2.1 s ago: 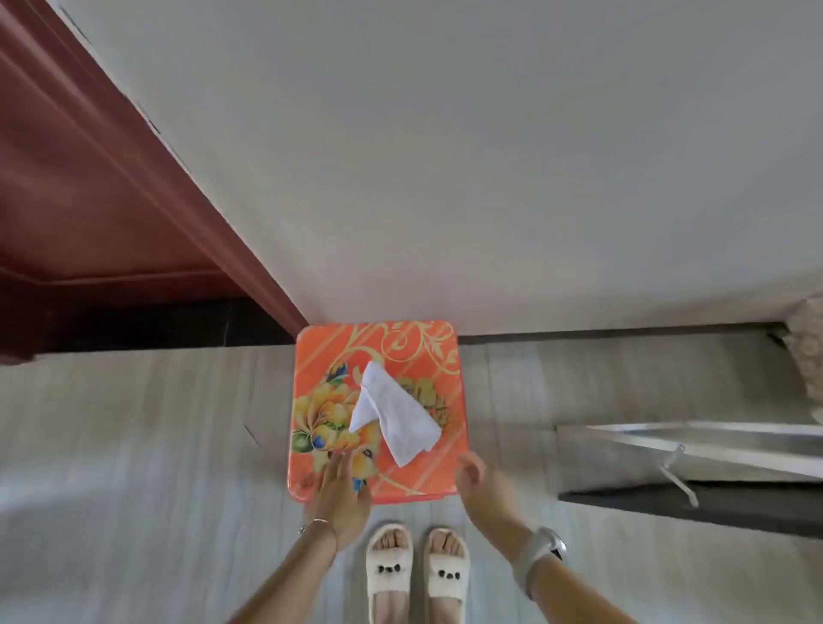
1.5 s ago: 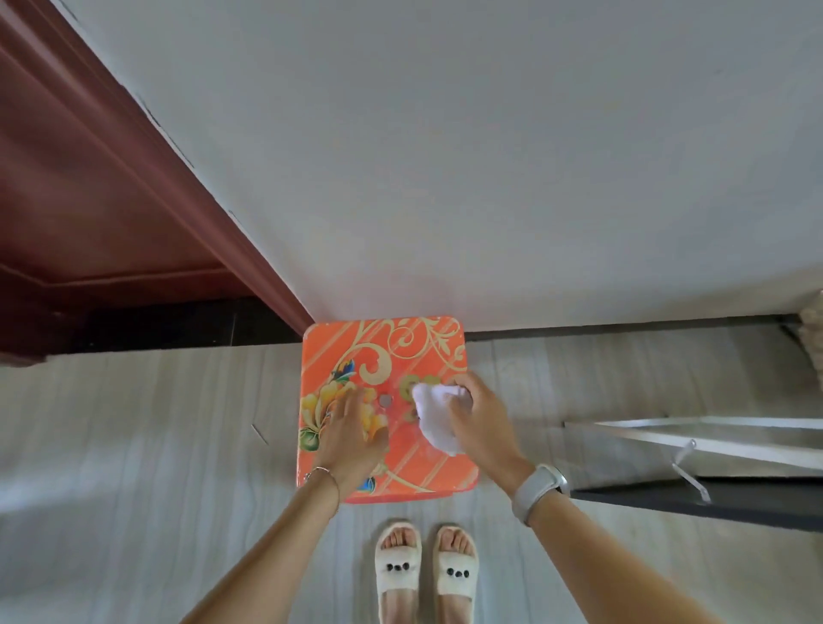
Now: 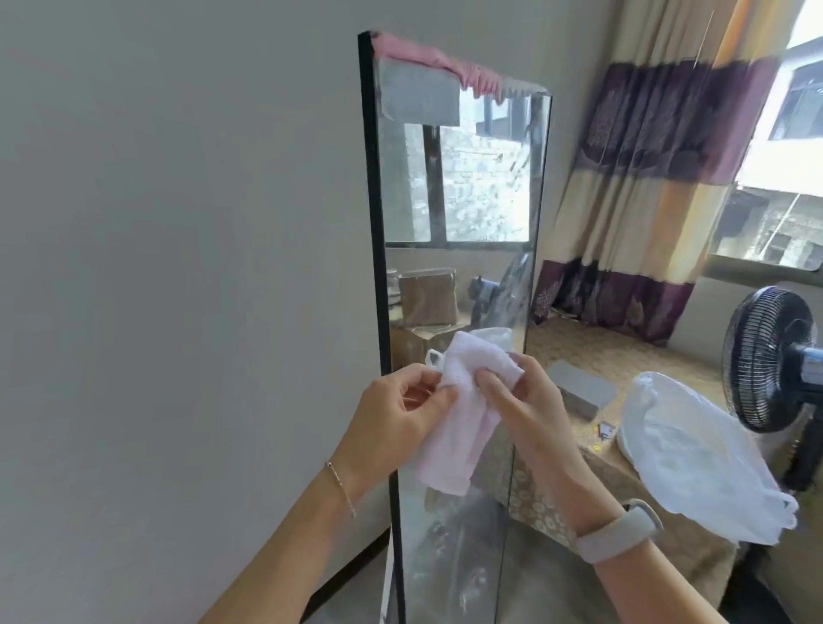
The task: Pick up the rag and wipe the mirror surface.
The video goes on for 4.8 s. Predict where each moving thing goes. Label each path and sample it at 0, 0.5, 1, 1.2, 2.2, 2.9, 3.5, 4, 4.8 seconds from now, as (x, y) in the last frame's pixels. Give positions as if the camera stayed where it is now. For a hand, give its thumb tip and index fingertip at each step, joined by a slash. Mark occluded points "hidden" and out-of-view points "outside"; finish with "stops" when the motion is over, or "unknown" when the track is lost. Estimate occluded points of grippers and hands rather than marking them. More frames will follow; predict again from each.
white cloth rag: (464, 408) (502, 292) (492, 217) (496, 183) (449, 170) (476, 164) (489, 254) (481, 210) (491, 204)
left hand: (460, 382)/(462, 386) (494, 226)/(475, 214) (482, 187)/(480, 185) (489, 227)/(496, 220) (362, 132)/(367, 175) (391, 102)/(400, 70) (376, 95)/(377, 54) (362, 90)/(363, 56) (356, 92)/(350, 57)
right hand: (479, 367)/(483, 350) (493, 259)/(476, 260) (485, 189)/(448, 204) (532, 138)/(448, 172) (469, 152)/(444, 144) (507, 156)/(478, 143) (510, 228)/(478, 228) (491, 228)/(468, 218) (501, 206)/(476, 211)

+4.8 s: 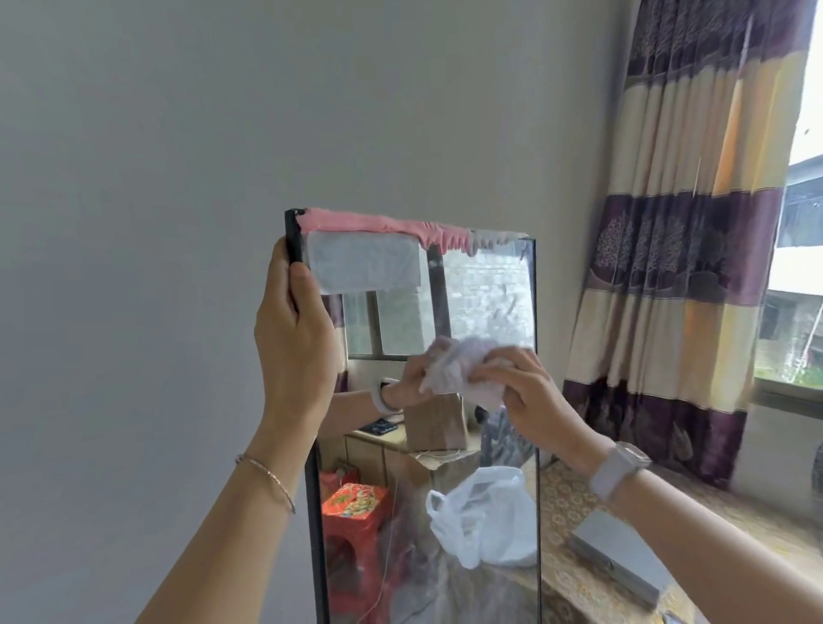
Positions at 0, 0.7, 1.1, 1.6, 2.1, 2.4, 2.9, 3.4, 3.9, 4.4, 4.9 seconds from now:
white cloth rag: (481, 369) (509, 394) (526, 252) (563, 309) (532, 440) (549, 333) (549, 495) (517, 373) (533, 309) (525, 504) (468, 463)
left hand: (296, 265)/(298, 227) (306, 265)/(302, 225) (321, 261)/(321, 221) (321, 262)/(321, 220) (313, 285)/(306, 243) (324, 342)/(314, 302) (322, 345)/(309, 302) (395, 367)/(418, 337) (325, 350)/(313, 309) (306, 349)/(293, 309) (306, 385)/(293, 346)
right hand: (494, 370)/(465, 372) (538, 400)/(502, 400) (553, 252)/(534, 233) (595, 312)/(570, 294) (562, 458)/(531, 438) (580, 334)/(559, 315) (568, 483)/(557, 495) (534, 398)/(509, 372) (563, 309)/(547, 291) (544, 467)/(514, 468) (487, 484)/(456, 469)

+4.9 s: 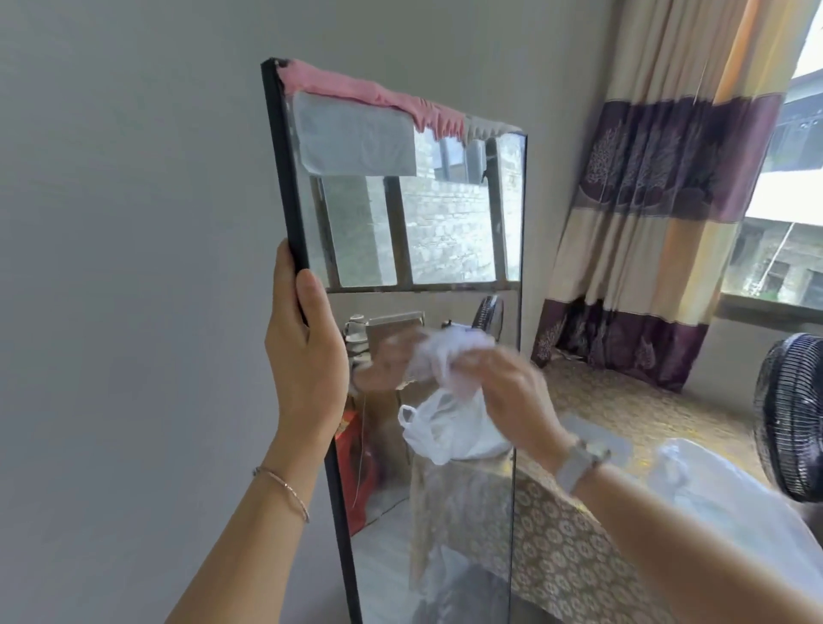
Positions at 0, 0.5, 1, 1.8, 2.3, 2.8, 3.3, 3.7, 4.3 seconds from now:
white cloth rag: (463, 359) (471, 245) (473, 329) (371, 302) (386, 423) (413, 565) (424, 445) (467, 432) (473, 469)
left hand: (304, 272)/(286, 234) (341, 341)/(323, 295) (352, 342)/(338, 296) (324, 356)/(350, 329) (295, 376)/(345, 368) (294, 369)/(358, 381) (350, 396)/(360, 356) (331, 398)/(339, 362) (338, 401)/(334, 362)
right hand: (481, 378)/(452, 364) (505, 255)/(476, 239) (516, 319)/(483, 308) (406, 330)/(367, 307) (438, 390)/(387, 382) (433, 509)/(400, 509) (441, 475)/(418, 454) (497, 427)/(467, 417) (509, 461)/(479, 448)

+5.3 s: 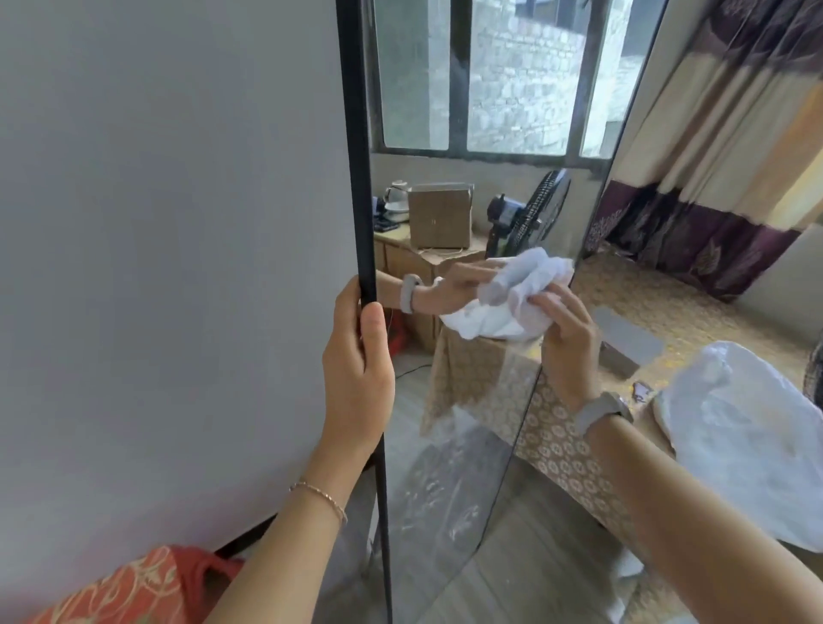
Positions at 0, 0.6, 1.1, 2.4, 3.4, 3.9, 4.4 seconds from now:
white cloth rag: (538, 289) (607, 163) (573, 324) (572, 329) (571, 273) (533, 400) (502, 457)
left hand: (374, 301)/(381, 268) (387, 307)/(393, 270) (369, 307)/(373, 270) (394, 316)/(387, 277) (392, 401)/(405, 402) (375, 424)/(385, 431) (371, 472)/(384, 468)
right hand: (541, 321)/(528, 304) (638, 196)/(624, 158) (605, 336)/(587, 312) (602, 342)/(581, 314) (578, 290)/(569, 276) (551, 410)/(539, 392) (517, 454)/(496, 446)

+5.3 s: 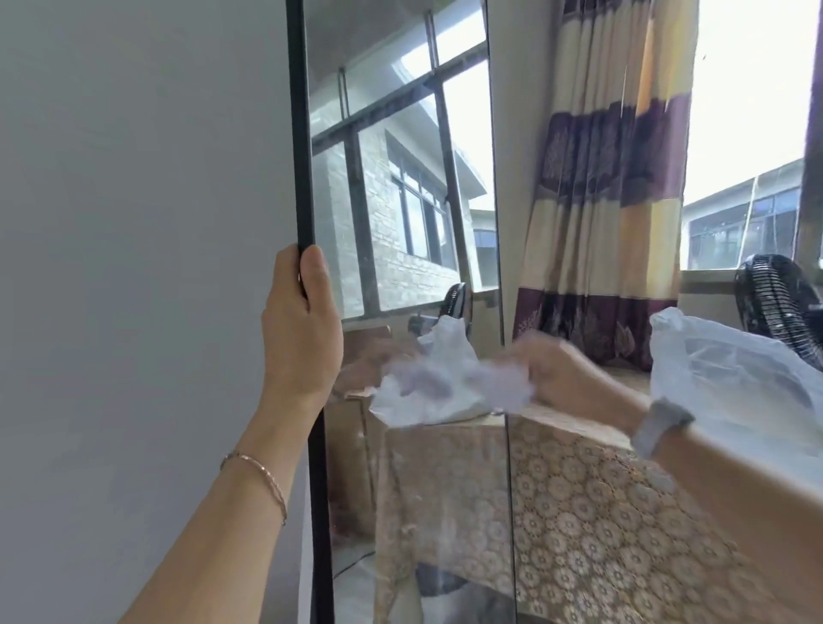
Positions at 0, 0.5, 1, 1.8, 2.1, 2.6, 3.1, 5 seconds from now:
white cloth rag: (499, 385) (474, 508) (434, 310) (432, 483) (437, 205) (406, 474) (343, 402) (458, 366)
left hand: (306, 244)/(328, 271) (303, 244)/(321, 283) (320, 243)/(338, 282) (325, 250)/(321, 298) (338, 256)/(351, 299) (297, 263)/(352, 291) (281, 290)/(340, 279) (333, 477)/(312, 419)
right hand: (513, 376)/(492, 383) (483, 465)/(446, 469) (459, 306)/(424, 296) (446, 447)/(412, 463) (484, 191)/(437, 191) (434, 417)/(388, 435) (400, 413)/(333, 402) (500, 380)/(465, 354)

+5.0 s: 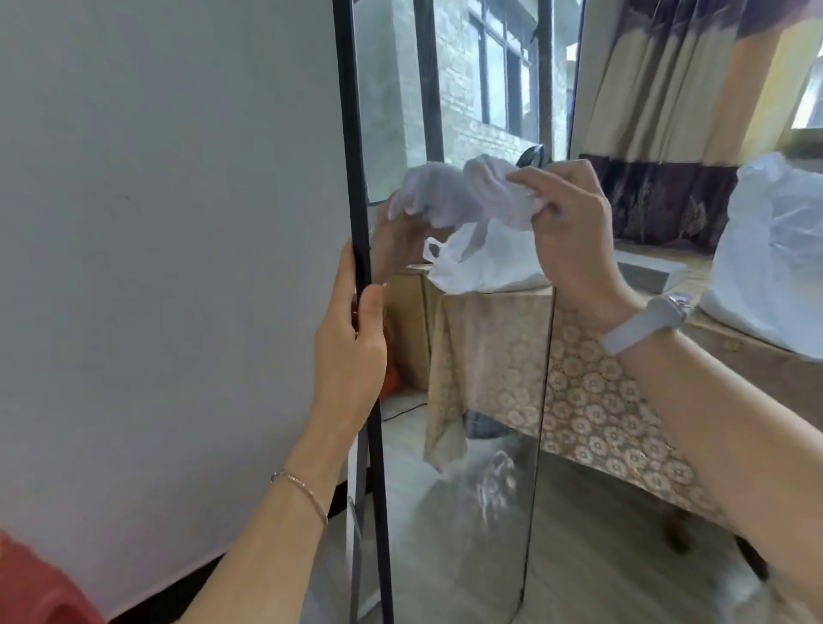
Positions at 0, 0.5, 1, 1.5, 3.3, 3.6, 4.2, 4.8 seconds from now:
white cloth rag: (502, 192) (502, 377) (490, 482) (523, 268) (543, 333) (516, 479) (536, 410) (527, 417)
left hand: (372, 284)/(351, 232) (367, 286)/(346, 237) (360, 288)/(339, 239) (364, 282)/(341, 236) (490, 358)/(480, 335) (358, 395)/(339, 358) (380, 443)/(375, 408) (385, 521)/(371, 479)
right hand: (546, 207)/(510, 178) (527, 374)/(493, 365) (495, 460)/(477, 461) (550, 282)/(525, 261) (543, 349)/(541, 331) (520, 486)/(511, 478) (541, 444)/(532, 421) (521, 430)/(528, 404)

